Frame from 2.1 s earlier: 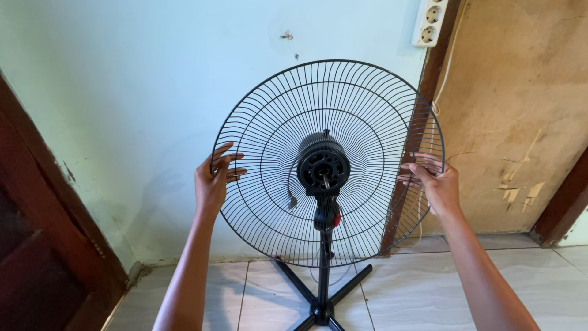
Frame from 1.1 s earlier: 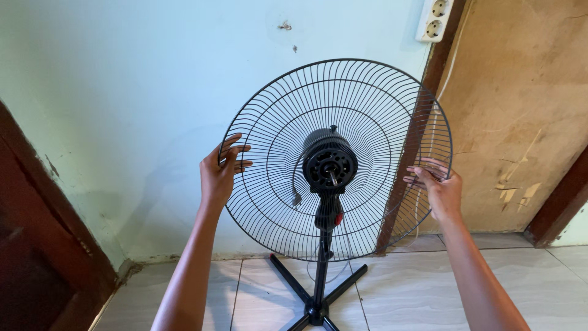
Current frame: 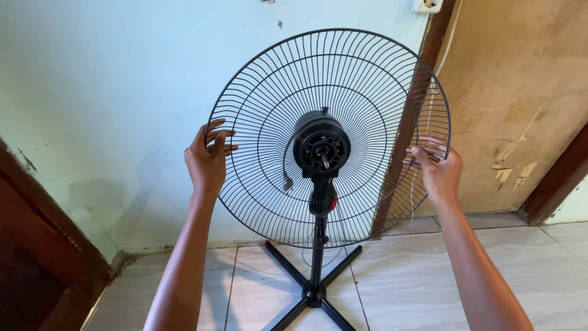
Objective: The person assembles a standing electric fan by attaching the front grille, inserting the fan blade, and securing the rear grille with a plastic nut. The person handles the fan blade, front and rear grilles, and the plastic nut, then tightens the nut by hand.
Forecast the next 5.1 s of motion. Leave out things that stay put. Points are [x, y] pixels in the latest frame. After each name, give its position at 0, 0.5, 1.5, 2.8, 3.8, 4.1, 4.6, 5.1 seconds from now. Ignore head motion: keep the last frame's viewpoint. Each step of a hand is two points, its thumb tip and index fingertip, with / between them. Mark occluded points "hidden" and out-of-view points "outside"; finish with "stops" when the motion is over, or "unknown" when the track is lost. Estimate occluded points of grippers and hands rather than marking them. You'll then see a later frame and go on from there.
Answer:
left hand: [221, 132]/[225, 122] [227, 126]/[222, 116] [332, 176]/[320, 139] [322, 175]/[319, 140] [319, 171]/[307, 139] [315, 171]/[305, 141] [316, 171]/[305, 142] [321, 177]/[298, 146]
right hand: [416, 148]/[419, 139] [414, 151]/[419, 142] [414, 150]/[437, 137] [330, 169]/[327, 132] [322, 177]/[327, 131] [326, 175]/[330, 129] [436, 177]/[454, 165] [445, 145]/[433, 139]

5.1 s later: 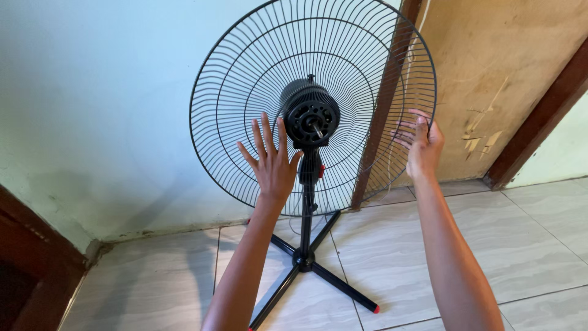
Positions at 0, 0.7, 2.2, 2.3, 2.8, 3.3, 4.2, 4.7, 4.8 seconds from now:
left hand: [303, 152]/[280, 119] [307, 149]/[284, 116] [311, 147]/[292, 113] [311, 147]/[292, 113] [312, 147]/[294, 110] [310, 146]/[289, 107] [302, 142]/[302, 108] stops
right hand: [423, 116]/[412, 110] [419, 86]/[408, 84] [304, 142]/[327, 96] [309, 139]/[344, 93] [404, 117]/[404, 117] [395, 119]/[435, 110] [307, 136]/[313, 110] [306, 136]/[318, 110] [307, 136]/[319, 110]

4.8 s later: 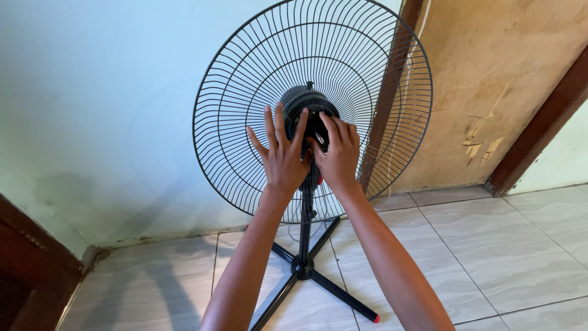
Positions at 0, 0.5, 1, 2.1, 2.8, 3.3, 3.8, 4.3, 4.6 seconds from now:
black wire rear fan grille: [311, 118] [314, 119] [316, 122] hidden hidden hidden [294, 115] stops
white plastic lock nut: hidden hidden hidden hidden outside outside [434, 267] [333, 177] [298, 143]
left hand: [305, 146]/[305, 110] [306, 145]/[308, 113] [314, 151]/[316, 119] outside outside outside [425, 269]/[424, 260] [325, 201]/[316, 161] [285, 158]/[282, 129]
right hand: [311, 140]/[323, 114] [312, 141]/[322, 116] [318, 147]/[328, 122] outside outside outside [431, 272]/[433, 254] [326, 187]/[341, 165] [296, 157]/[304, 130]

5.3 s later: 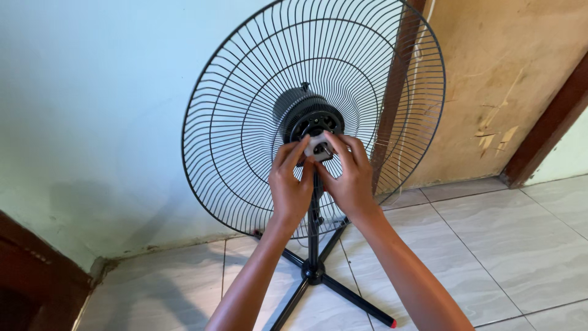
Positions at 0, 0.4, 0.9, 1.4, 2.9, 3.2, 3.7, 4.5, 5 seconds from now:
black wire rear fan grille: [314, 122] [314, 122] [314, 122] [314, 122] [314, 122] [314, 122] [314, 122] [327, 121] [328, 121]
white plastic lock nut: [319, 148] [325, 140] [324, 138] [321, 136] [323, 140] [321, 141] [325, 142] stops
left hand: [309, 159]/[308, 136] [310, 149]/[310, 131] [310, 147]/[312, 131] [306, 150]/[306, 126] [309, 148]/[311, 133] [307, 150]/[309, 132] [308, 148]/[309, 135] [302, 157]/[305, 136] [297, 161]/[302, 137]
right hand: [316, 161]/[327, 131] [320, 154]/[333, 124] [317, 150]/[329, 125] [315, 148]/[326, 118] [323, 158]/[331, 117] [319, 155]/[321, 128] [326, 162]/[315, 137] [324, 155]/[318, 130] [331, 152]/[314, 135]

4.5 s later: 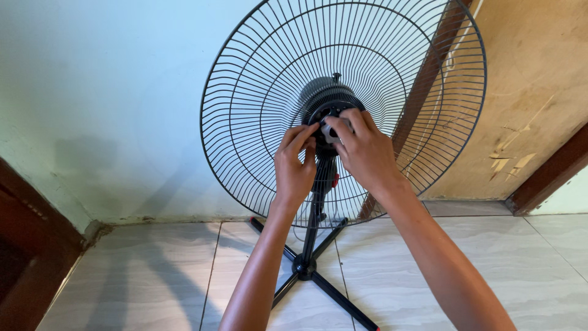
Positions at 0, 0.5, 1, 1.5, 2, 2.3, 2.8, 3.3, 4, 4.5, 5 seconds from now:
left hand: [310, 145]/[316, 123] [304, 148]/[313, 124] [307, 139]/[310, 121] [282, 136]/[301, 118] [280, 137]/[301, 119] [281, 138]/[304, 120] [282, 138]/[303, 121] [285, 136]/[304, 118] [313, 133]/[312, 114] [297, 132]/[300, 116] [235, 132]/[220, 114]
right hand: [332, 146]/[330, 120] [340, 143]/[325, 123] [326, 154]/[347, 118] [325, 142]/[351, 113] [323, 143]/[353, 125] [339, 151]/[326, 123] [322, 148]/[358, 121] [327, 141]/[353, 124] [325, 152]/[344, 121] [327, 143]/[348, 122] [324, 148]/[340, 117]

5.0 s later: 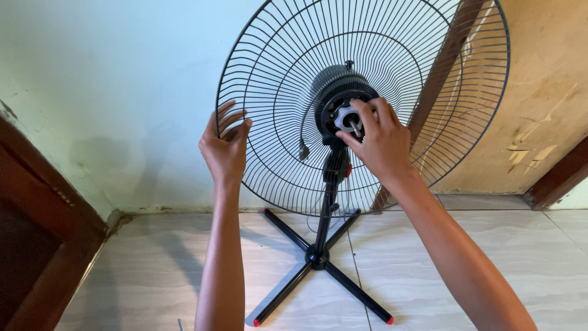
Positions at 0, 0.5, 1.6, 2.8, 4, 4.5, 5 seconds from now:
left hand: [249, 120]/[235, 102] [247, 118]/[241, 110] stops
right hand: [337, 135]/[354, 104] [339, 138]/[368, 114] [342, 134]/[359, 113] [340, 141]/[350, 106] [353, 137]/[338, 113] [350, 141]/[331, 121] [355, 125]/[340, 112]

